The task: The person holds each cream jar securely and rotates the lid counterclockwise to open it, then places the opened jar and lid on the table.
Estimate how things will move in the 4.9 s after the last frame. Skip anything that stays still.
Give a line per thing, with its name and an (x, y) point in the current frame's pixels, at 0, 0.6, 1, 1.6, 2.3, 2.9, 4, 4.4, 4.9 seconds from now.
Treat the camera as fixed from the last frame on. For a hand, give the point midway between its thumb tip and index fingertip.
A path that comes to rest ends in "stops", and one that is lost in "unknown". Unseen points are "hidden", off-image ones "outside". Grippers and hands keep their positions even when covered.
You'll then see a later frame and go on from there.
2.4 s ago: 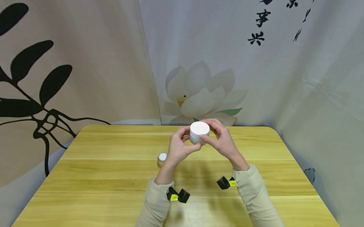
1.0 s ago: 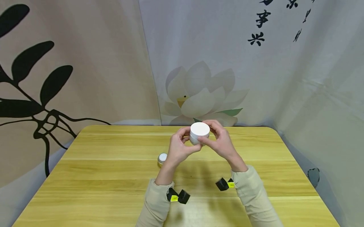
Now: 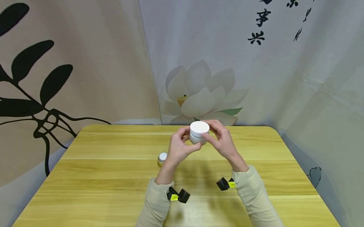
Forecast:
white jar lid: (200, 129) (199, 129) (198, 129) (199, 129) (199, 129) (199, 129) (201, 128) (205, 127) (210, 129)
right hand: (198, 129) (197, 130) (198, 128) (197, 127) (198, 127) (197, 129) (198, 128) (202, 127) (207, 129)

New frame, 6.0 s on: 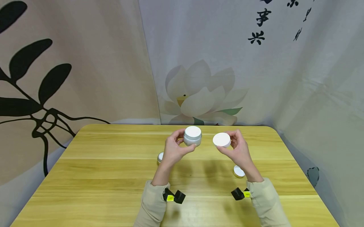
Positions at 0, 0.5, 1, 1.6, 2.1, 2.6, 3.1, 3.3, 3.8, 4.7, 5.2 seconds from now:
white cream jar: (192, 136) (191, 137) (192, 137) (192, 138) (192, 137) (192, 138) (191, 138) (191, 138) (190, 139) (191, 144) (190, 148)
white jar lid: (222, 140) (226, 145) (227, 151) (222, 157) (221, 161) (219, 164) (218, 167) (218, 168) stops
left hand: (189, 138) (187, 138) (188, 138) (188, 139) (188, 139) (188, 139) (188, 139) (188, 140) (187, 141) (188, 144) (187, 149)
right hand: (219, 141) (221, 147) (221, 151) (216, 157) (215, 161) (213, 164) (211, 166) (211, 167) (210, 169) stops

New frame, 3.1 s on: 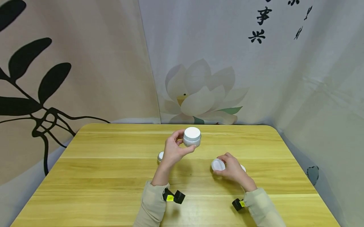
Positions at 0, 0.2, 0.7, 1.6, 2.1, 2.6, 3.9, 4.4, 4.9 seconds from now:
white cream jar: (192, 137) (192, 137) (190, 138) (191, 143) (190, 147) (190, 150) (190, 160) stops
left hand: (188, 138) (188, 139) (187, 140) (188, 144) (187, 149) (187, 152) (186, 161) stops

